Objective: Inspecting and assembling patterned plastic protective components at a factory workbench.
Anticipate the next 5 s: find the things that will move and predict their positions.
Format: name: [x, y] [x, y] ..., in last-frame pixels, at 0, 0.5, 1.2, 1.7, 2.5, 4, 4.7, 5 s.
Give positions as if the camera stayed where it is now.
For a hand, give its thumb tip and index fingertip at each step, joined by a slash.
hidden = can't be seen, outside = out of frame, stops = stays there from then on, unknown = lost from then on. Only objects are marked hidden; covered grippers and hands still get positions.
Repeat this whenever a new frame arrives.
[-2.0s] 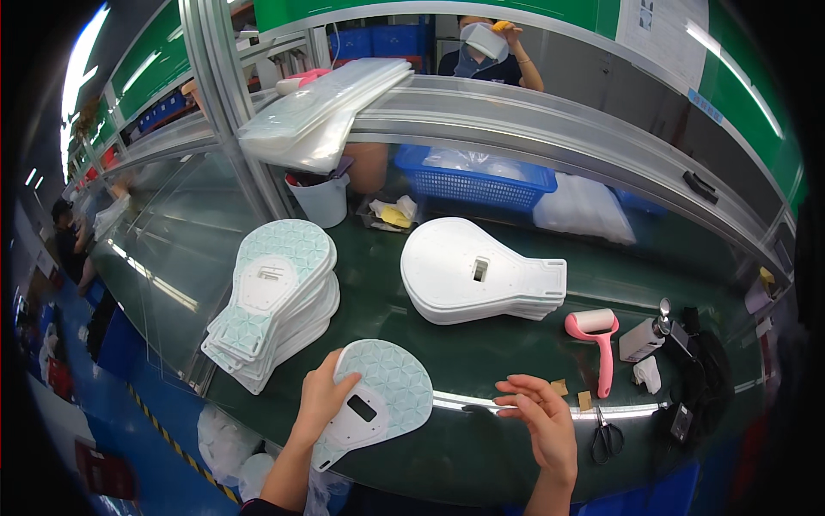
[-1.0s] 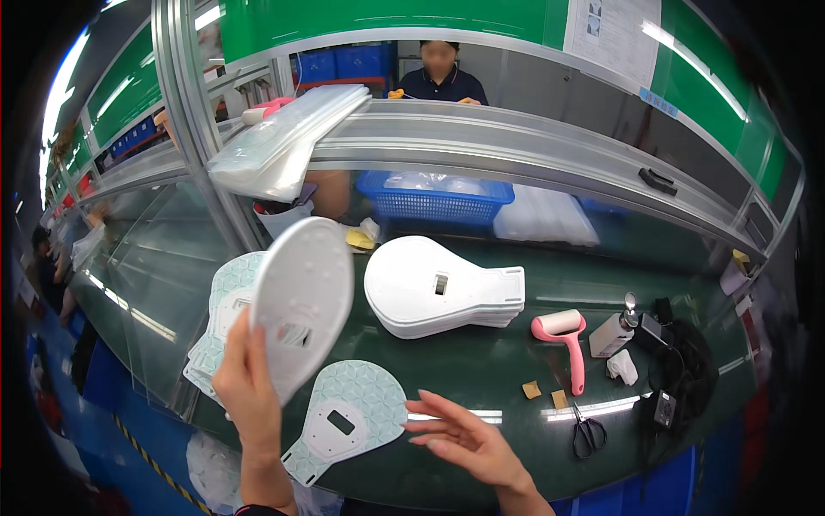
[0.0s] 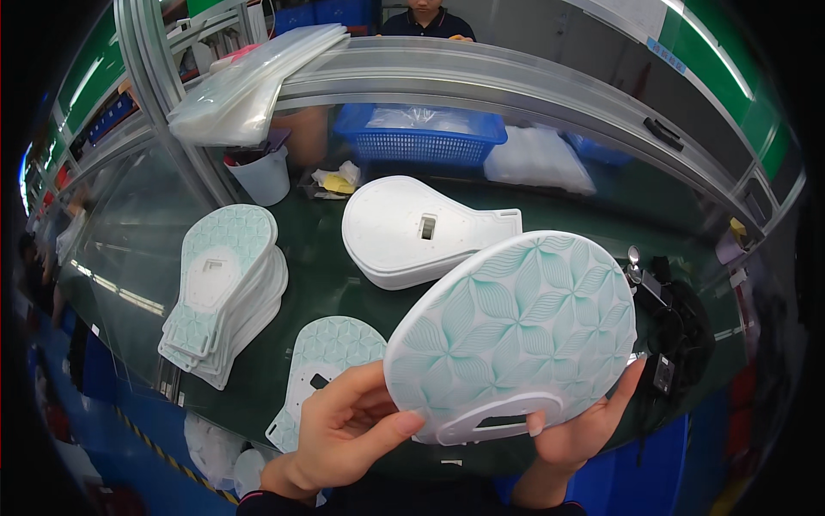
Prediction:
teal-patterned white paddle-shaped panel: [509, 355] [500, 362] [476, 349] [499, 323] [559, 285] [440, 375] [515, 288] [513, 299]
left hand: [409, 426]/[406, 359] [381, 424]/[387, 377] [321, 388]/[323, 346] [364, 405]/[397, 361] [430, 421]/[408, 324] [400, 378]/[388, 319] [456, 504]/[482, 414] [437, 461]/[422, 382]
right hand: [631, 363]/[591, 322] [625, 366]/[596, 317] [623, 385]/[567, 334] [611, 336]/[539, 297] [640, 273]/[590, 234] [514, 409]/[495, 359] unknown

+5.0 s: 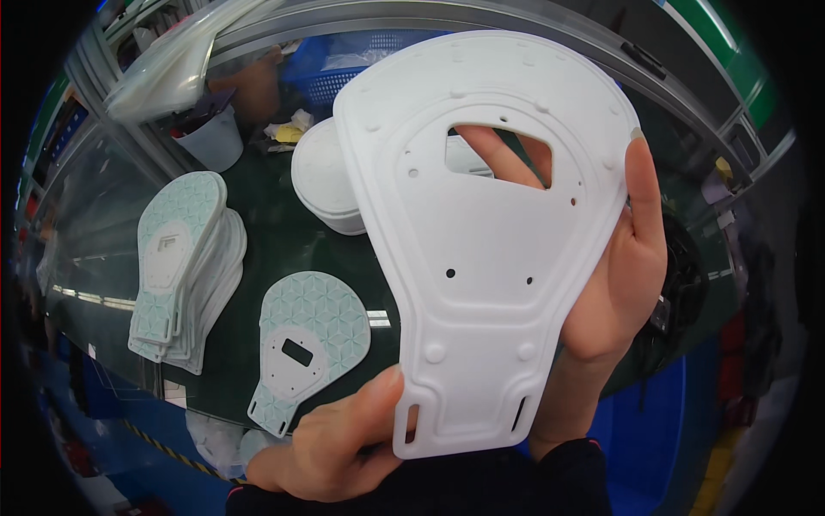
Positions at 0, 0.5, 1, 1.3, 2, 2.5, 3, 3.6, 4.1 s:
teal-patterned white paddle-shaped panel: [490, 213] [492, 225] [512, 213] [482, 193] [489, 228] [459, 320] [425, 367] [429, 375] [431, 365]
left hand: [420, 433]/[380, 340] [425, 451]/[404, 347] [431, 453]/[457, 386] [503, 443]/[516, 427] [411, 376]/[421, 371] [397, 363]/[393, 343] [401, 405]/[398, 405] [428, 433]/[408, 382] [434, 393]/[434, 322]
right hand: [640, 152]/[546, 98] [643, 163]/[551, 104] [637, 157]/[537, 104] [655, 126]/[556, 72] [595, 196]/[525, 142] [538, 310]/[500, 254] [472, 408]/[530, 292] [500, 357]/[524, 290] [478, 376]/[511, 304]

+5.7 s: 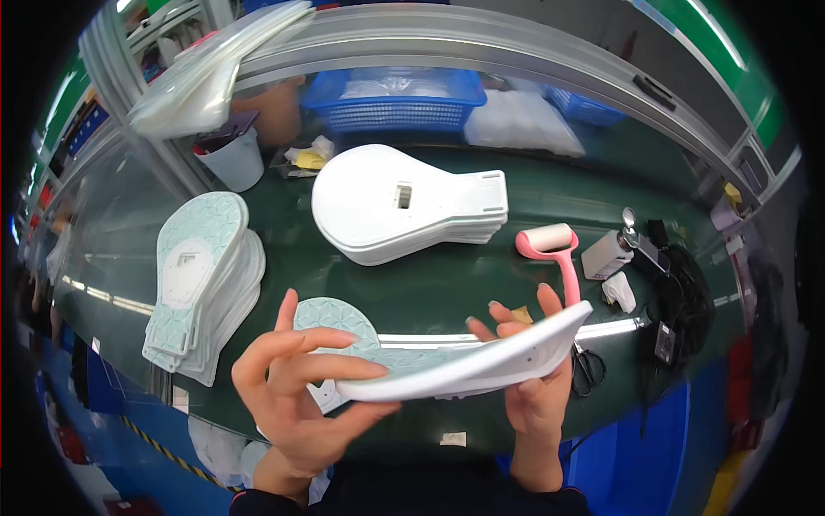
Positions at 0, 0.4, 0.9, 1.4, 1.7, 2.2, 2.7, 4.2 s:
teal-patterned white paddle-shaped panel: [470, 365] [460, 383] [396, 300] [395, 195] [394, 189] stops
teal-patterned white paddle-shaped panel: [188, 266] [188, 266] [188, 266] [188, 266] [188, 266] [180, 271] [312, 305] [471, 348]
left hand: [383, 390]/[319, 345] [454, 452]/[362, 384] [302, 246]/[294, 205] [316, 166]/[316, 154] [330, 166]/[322, 145] [234, 240]/[218, 219] [243, 320]/[240, 290] [350, 429]/[344, 382]
right hand: [510, 392]/[534, 290] [535, 337]/[495, 282] [426, 397]/[397, 367] [504, 198]/[475, 165] [503, 204]/[477, 169] [506, 284]/[482, 261] [379, 418]/[396, 306] [636, 338]/[592, 277]

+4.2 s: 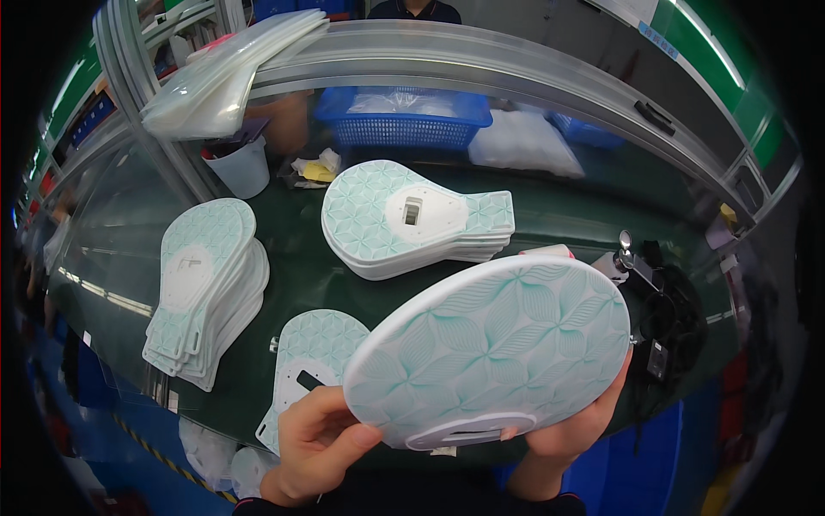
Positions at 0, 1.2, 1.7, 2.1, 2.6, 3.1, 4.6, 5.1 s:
teal-patterned white paddle-shaped panel: [487, 361] [493, 373] [465, 356] [460, 350] [449, 347] [442, 360] [533, 296] [502, 309]
left hand: [370, 435]/[366, 391] [381, 453]/[379, 411] [328, 418]/[316, 365] [316, 410]/[310, 342] [316, 403]/[305, 343] [504, 453]/[490, 365] [443, 511]/[459, 420] [468, 457]/[423, 331]
right hand: [632, 356]/[594, 299] [621, 344]/[583, 294] [629, 348]/[557, 297] [616, 388]/[541, 328] [514, 417]/[496, 358] [487, 436]/[460, 395] [669, 220]/[556, 173] [607, 337]/[537, 271]

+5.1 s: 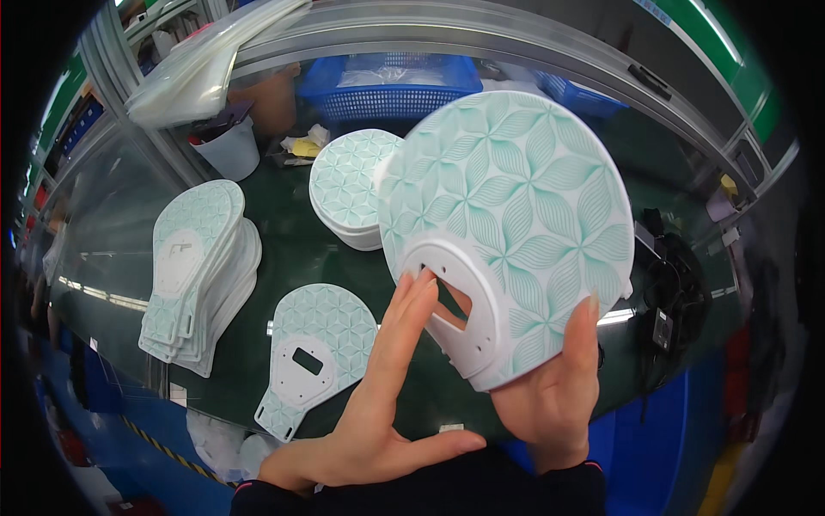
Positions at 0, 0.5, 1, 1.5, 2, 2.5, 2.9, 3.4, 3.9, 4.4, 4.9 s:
teal-patterned white paddle-shaped panel: [496, 258] [509, 238] [514, 241] [397, 245] [437, 299] [483, 273] [517, 234] [509, 238] [507, 246] [503, 252] [516, 256]
left hand: [467, 431]/[413, 290] [449, 478]/[420, 349] [457, 467]/[415, 358] [454, 407]/[403, 265] [306, 335]/[350, 273] [367, 365]/[334, 251] [465, 455]/[474, 368] [458, 458]/[459, 377] [451, 433]/[457, 349] [411, 470]/[418, 367] [451, 457]/[389, 332]
right hand: [617, 291]/[535, 222] [647, 168]/[565, 130] unknown

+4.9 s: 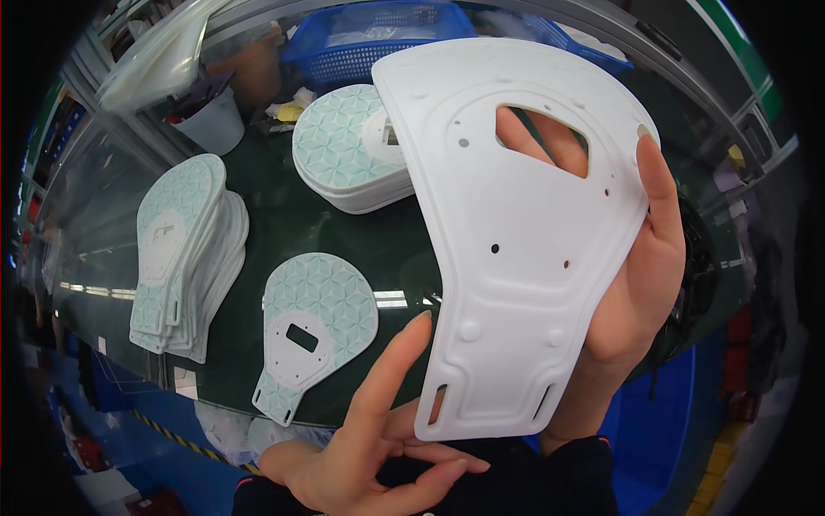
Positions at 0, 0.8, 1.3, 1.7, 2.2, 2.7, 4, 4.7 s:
teal-patterned white paddle-shaped panel: [522, 213] [390, 311] [378, 310] [402, 326] [403, 326] [383, 324] [394, 320] [398, 321]
small tan square pad: hidden hidden [526, 270] [518, 309] [480, 436] [483, 435] [487, 419] [490, 414]
left hand: [453, 452]/[372, 310] [387, 367]/[387, 308] [379, 398]/[363, 319] [421, 455]/[384, 331] [417, 419]/[365, 328] [409, 404]/[332, 326] [422, 392]/[343, 322] [457, 438]/[401, 334]

